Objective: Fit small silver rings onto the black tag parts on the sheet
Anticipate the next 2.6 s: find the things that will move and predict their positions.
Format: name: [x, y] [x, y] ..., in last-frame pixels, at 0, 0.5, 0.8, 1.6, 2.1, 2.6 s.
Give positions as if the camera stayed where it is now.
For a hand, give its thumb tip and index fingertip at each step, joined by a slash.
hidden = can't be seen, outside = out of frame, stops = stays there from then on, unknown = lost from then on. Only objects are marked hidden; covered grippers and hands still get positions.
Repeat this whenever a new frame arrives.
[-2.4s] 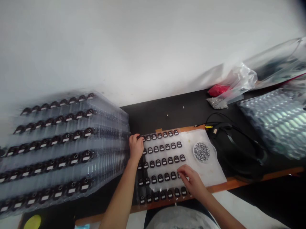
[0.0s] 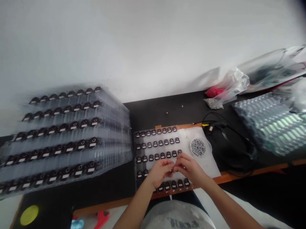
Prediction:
pinch of small silver rings: [174, 167] [174, 167] [170, 160] hidden hidden hidden
left hand: [175, 164]/[175, 167] [175, 166]/[175, 168] [168, 158]/[167, 160] [138, 134]/[139, 136] [139, 134]/[139, 136] [137, 138]/[139, 136]
right hand: [176, 166]/[176, 169] [174, 168]/[175, 170] [175, 163]/[173, 164] [182, 166]/[181, 168] stops

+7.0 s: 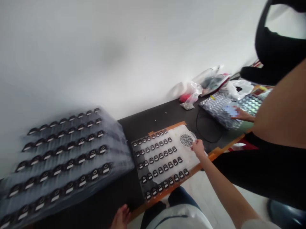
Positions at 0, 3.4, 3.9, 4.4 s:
clear tray of black tag parts: [158, 162] [163, 152] [174, 149] [192, 134]
clear dish of silver rings: [187, 140] [146, 115] stops
right hand: [193, 143]/[195, 140] [187, 146]/[187, 145] [197, 139]/[196, 139] [211, 129]/[211, 129]

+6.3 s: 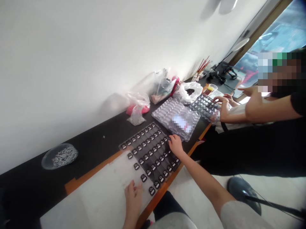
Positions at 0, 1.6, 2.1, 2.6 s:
clear tray of black tag parts: [151, 155] [157, 144] stops
smartphone with lit screen: [182, 123] [182, 121] [186, 120] [209, 124]
left hand: [140, 183]/[135, 181] [172, 122]/[171, 123] [173, 122]/[171, 122] [169, 124]/[167, 122]
right hand: [171, 141]/[170, 137] [185, 131]/[189, 120] [188, 130]/[193, 119] [207, 131]/[218, 127]

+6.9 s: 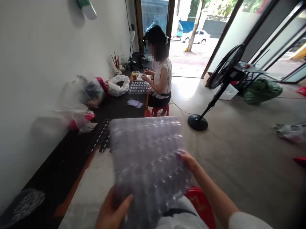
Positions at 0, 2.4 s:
stack of empty clear plastic trays: [149, 165] outside
left hand: [129, 198]/[125, 183] outside

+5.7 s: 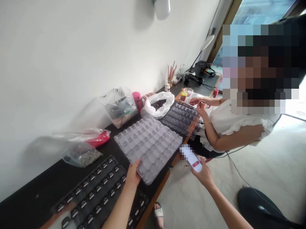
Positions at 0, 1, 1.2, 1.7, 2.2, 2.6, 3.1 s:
clear tray of black tag parts: [99, 198] [99, 198] [99, 198] [99, 198] [103, 214] [114, 201] [111, 206]
stack of empty clear plastic trays: [148, 146] [160, 143] [162, 143] stops
smartphone with lit screen: [191, 158] [164, 142] [164, 144] stops
left hand: [140, 160]/[138, 156] [156, 158]/[153, 159] [153, 161]/[150, 161] outside outside outside outside
right hand: [193, 168]/[200, 157] [167, 151]/[172, 139] [166, 152]/[171, 139] [139, 207]/[138, 191] [142, 204]/[144, 188] [149, 193]/[151, 179] [141, 205]/[146, 187]

